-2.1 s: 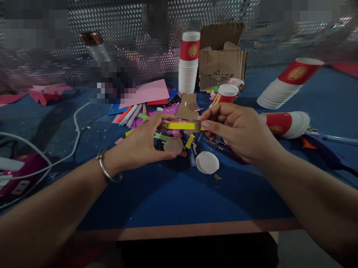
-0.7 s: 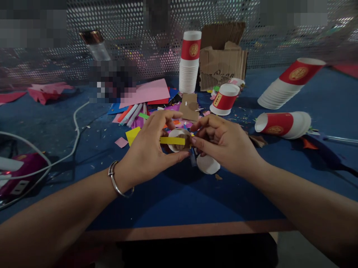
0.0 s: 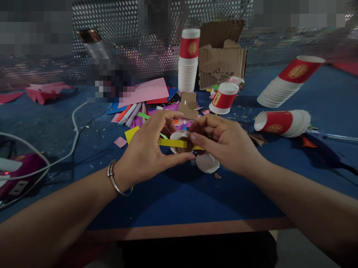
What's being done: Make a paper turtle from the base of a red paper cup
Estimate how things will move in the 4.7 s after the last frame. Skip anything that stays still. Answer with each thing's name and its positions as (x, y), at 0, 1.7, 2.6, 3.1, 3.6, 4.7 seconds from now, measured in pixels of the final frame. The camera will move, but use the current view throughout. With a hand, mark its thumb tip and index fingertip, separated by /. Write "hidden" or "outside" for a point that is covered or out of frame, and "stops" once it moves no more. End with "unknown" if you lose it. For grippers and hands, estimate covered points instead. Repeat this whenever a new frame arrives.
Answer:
yellow paper strip with smiley face and cardboard piece: (182, 144) (155, 100) (171, 117) (175, 126) (170, 138) (171, 140)
white paper cup base: (180, 141) (156, 103) (170, 121) (176, 127) (185, 144) (185, 147)
white paper cup base: (208, 162) (208, 162) (201, 154) (207, 125) (191, 134) (190, 139)
left hand: (194, 156)/(184, 118) (164, 112)/(156, 98) (178, 127)/(177, 116) (189, 140)/(179, 114) (199, 153)/(184, 117) (194, 159)/(190, 126)
right hand: (181, 138)/(190, 135) (205, 122)/(207, 123) (203, 162)/(193, 150) (203, 143)/(220, 123) (192, 148)/(202, 137) (190, 153)/(194, 145)

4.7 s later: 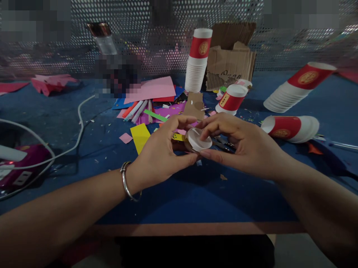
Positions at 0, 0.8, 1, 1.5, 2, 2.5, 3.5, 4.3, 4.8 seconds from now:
yellow paper strip with smiley face and cardboard piece: (180, 138) (184, 136) (183, 135) (183, 131) (181, 130) (182, 129) (180, 127) (180, 128) (190, 136)
white paper cup base: (194, 146) (194, 146) (195, 145) (195, 139) (192, 140) (191, 138) (187, 136) (191, 139) (191, 142)
white paper cup base: (200, 138) (201, 137) (202, 136) (200, 134) (195, 135) (194, 135) (190, 134) stops
left hand: (203, 158)/(200, 125) (190, 136)/(186, 131) (195, 140)/(187, 131) (201, 138)/(196, 127) (205, 137)/(203, 137) (205, 141)/(197, 135) (199, 143)/(191, 129) (195, 135)/(187, 121) (199, 137)/(196, 123)
right hand: (199, 152)/(203, 144) (200, 150)/(204, 138) (201, 149)/(204, 138) (199, 146)/(202, 140) (200, 145)/(201, 144) (201, 145)/(200, 147) (200, 147)/(194, 146) (200, 143)/(196, 138) (196, 145)/(196, 132)

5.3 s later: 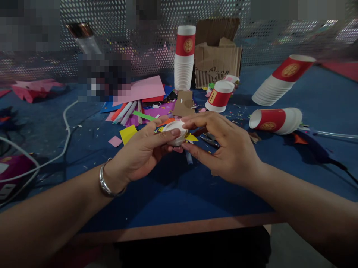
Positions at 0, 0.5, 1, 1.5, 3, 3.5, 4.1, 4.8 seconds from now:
yellow paper strip with smiley face and cardboard piece: (177, 134) (176, 135) (171, 131) (162, 126) (169, 133) (171, 138) stops
white paper cup base: (177, 139) (177, 138) (176, 128) (176, 127) (179, 138) (181, 135) (181, 137) (183, 138)
white paper cup base: (175, 132) (174, 132) (175, 134) (175, 135) (183, 142) (185, 139) (185, 141) (187, 142)
left hand: (187, 130)/(181, 119) (186, 132)/(176, 116) (189, 139)/(171, 109) (190, 140)/(174, 119) (185, 132)/(176, 132) (191, 150)/(179, 130) (181, 148)/(180, 132) (182, 148)/(183, 134)
right hand: (184, 143)/(180, 131) (186, 145)/(184, 128) (189, 137)/(188, 126) (187, 137)/(188, 130) (195, 137)/(182, 139) (197, 134)/(184, 134) stops

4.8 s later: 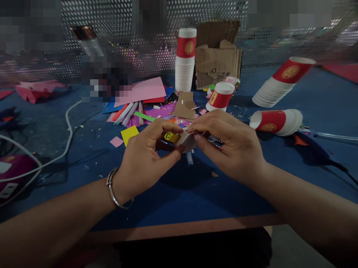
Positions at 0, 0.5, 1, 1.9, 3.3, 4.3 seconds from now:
yellow paper strip with smiley face and cardboard piece: (173, 138) (174, 136) (181, 137) (184, 142) (181, 140) (184, 141)
white paper cup base: (183, 138) (184, 140) (187, 144) (186, 148) stops
white paper cup base: (188, 142) (188, 145) (195, 144) (193, 148) stops
left hand: (183, 149)/(184, 135) (190, 146)/(184, 122) (193, 157)/(197, 130) (189, 163)/(195, 136) (188, 158)/(182, 137) (188, 161)/(181, 136)
right hand: (199, 135)/(187, 136) (197, 136)/(182, 137) (201, 132)/(188, 133) (202, 136)/(188, 139) (202, 136)/(189, 137) (202, 137)/(193, 140)

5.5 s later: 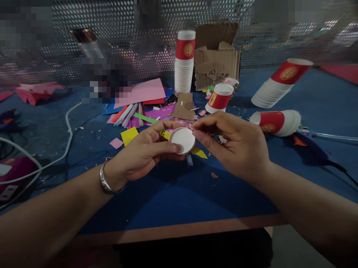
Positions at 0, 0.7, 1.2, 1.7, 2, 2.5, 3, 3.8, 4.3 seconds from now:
yellow paper strip with smiley face and cardboard piece: (183, 143) (164, 135) (173, 137) (181, 139) (187, 140) (185, 129) (186, 133) (190, 138) (189, 138)
white paper cup base: hidden (180, 132) (179, 135) (180, 143) (174, 133) (181, 139) stops
white paper cup base: (182, 141) (179, 139) (180, 142) (185, 147) (181, 135) (187, 139) stops
left hand: (188, 148)/(184, 127) (188, 148)/(178, 132) (187, 153)/(179, 146) (191, 164)/(176, 149) (184, 150)/(172, 150) (185, 151)/(180, 154) (185, 152)/(188, 156) stops
right hand: (196, 132)/(192, 132) (187, 146)/(186, 132) (193, 141)/(190, 138) (196, 140)/(186, 140) (192, 139)/(192, 126) (179, 142)/(192, 148) (180, 147)/(193, 150) (182, 146)/(195, 153) (182, 139)/(192, 151)

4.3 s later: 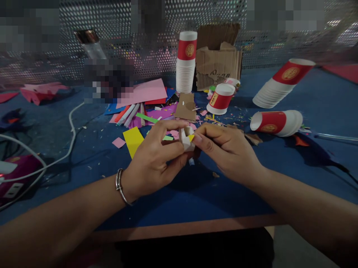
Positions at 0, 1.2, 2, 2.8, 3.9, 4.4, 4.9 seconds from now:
yellow paper strip with smiley face and cardboard piece: (191, 138) (192, 135) (190, 126) (187, 129) (188, 137) (189, 137) (187, 142)
white paper cup base: (190, 138) (188, 147) (189, 139) (187, 137) (192, 142) (193, 144) (185, 135)
left hand: (187, 151)/(190, 157) (190, 159)/(177, 154) (186, 149)/(182, 153) (183, 147)/(185, 150) (191, 157)/(180, 156) (193, 160)/(181, 156) (188, 137)/(185, 123)
right hand: (185, 138)/(194, 150) (192, 130)/(195, 131) (190, 137)/(194, 135) (187, 145)/(193, 135) (201, 135)/(191, 135) (202, 132)/(193, 136) (188, 131)/(196, 129)

